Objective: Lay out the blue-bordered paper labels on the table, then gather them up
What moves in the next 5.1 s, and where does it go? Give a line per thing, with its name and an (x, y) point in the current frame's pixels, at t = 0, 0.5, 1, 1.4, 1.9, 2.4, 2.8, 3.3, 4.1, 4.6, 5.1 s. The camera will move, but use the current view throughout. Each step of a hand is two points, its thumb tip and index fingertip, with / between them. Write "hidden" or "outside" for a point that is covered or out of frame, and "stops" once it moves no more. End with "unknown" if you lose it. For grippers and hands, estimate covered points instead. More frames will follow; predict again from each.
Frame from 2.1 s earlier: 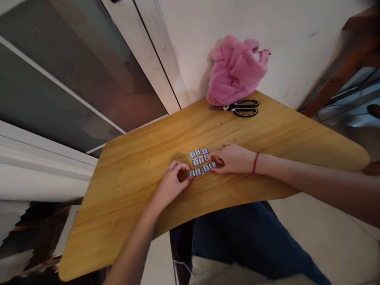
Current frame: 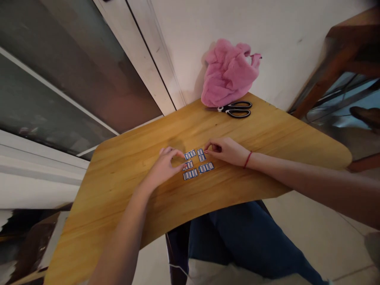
left hand: (187, 164)/(185, 159) (180, 167)/(183, 162) (179, 162)/(188, 159) (179, 163)/(186, 159) (181, 168)/(189, 164) (181, 167)/(189, 164) (194, 155)/(189, 152) (197, 152)/(187, 156) (194, 165)/(191, 155) (178, 171)/(184, 161) (181, 171)/(187, 166)

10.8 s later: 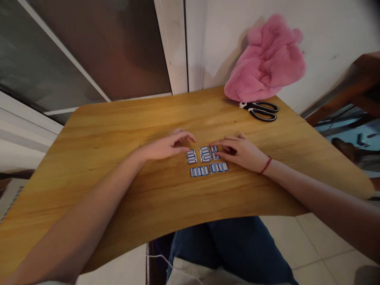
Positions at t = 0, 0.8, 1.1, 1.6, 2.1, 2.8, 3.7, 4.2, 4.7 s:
blue-bordered label strip: (191, 156) (190, 155) (204, 153) (202, 150) (208, 143) (215, 148) (214, 157) (219, 169) (217, 168)
blue-bordered label strip: (205, 154) (205, 154) (205, 154) (205, 154) (213, 151) hidden hidden hidden hidden
left hand: (190, 151)/(196, 144) (192, 159)/(190, 151) (208, 160)/(204, 155) (206, 158)/(200, 148) (215, 154)/(207, 148) (217, 155)/(217, 146) (219, 156)/(215, 161) (223, 163)/(229, 168) (218, 165)/(225, 168)
right hand: (217, 154)/(211, 146) (221, 144)/(217, 141) (219, 144)/(216, 141) (219, 144)/(216, 141) (219, 144)/(216, 142) (223, 135)/(217, 135) (222, 133)/(217, 133) (224, 133)/(218, 133) (227, 131)/(220, 131)

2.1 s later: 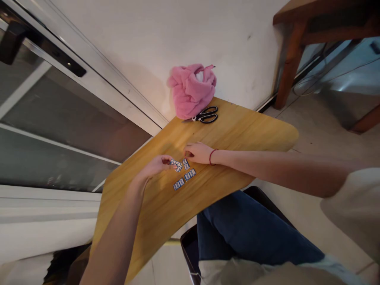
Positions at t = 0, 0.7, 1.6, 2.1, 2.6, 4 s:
blue-bordered label strip: (174, 163) (184, 162) (178, 171) (189, 177) (189, 176) (176, 189)
left hand: (180, 168)/(176, 166) (187, 167)/(185, 160) (179, 169)/(179, 173) (189, 172)/(196, 172) (188, 174)/(194, 174) (173, 188)/(169, 184)
right hand: (186, 158)/(185, 157) (185, 151)/(183, 152) (185, 149)/(183, 151) (186, 149)/(183, 150) (186, 147)/(184, 148) (186, 146)/(184, 143)

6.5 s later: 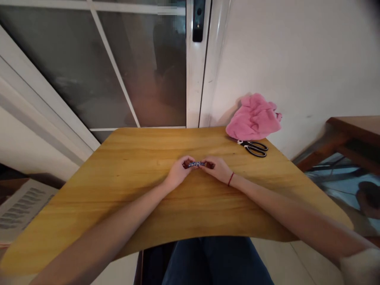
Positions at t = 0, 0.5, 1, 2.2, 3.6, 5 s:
blue-bordered label strip: (197, 164) (196, 165) (196, 168) (198, 170) (189, 158) (187, 160)
left hand: (197, 166)/(195, 164) (193, 167)/(191, 166) (194, 171)/(194, 168) (195, 172)/(193, 172) (179, 147)/(183, 150) (171, 148)/(174, 151)
right hand: (200, 166)/(200, 166) (201, 166)/(199, 165) (199, 171)/(197, 167) (199, 171)/(199, 170) (186, 161)/(191, 154) (188, 163)/(193, 159)

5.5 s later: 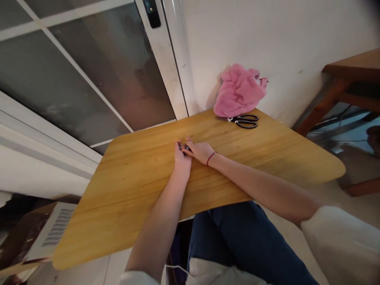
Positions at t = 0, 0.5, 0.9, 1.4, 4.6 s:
left hand: (177, 141)/(182, 142) (162, 144)/(166, 145) (176, 139)/(182, 141) (172, 143)/(177, 144) (172, 138)/(176, 136)

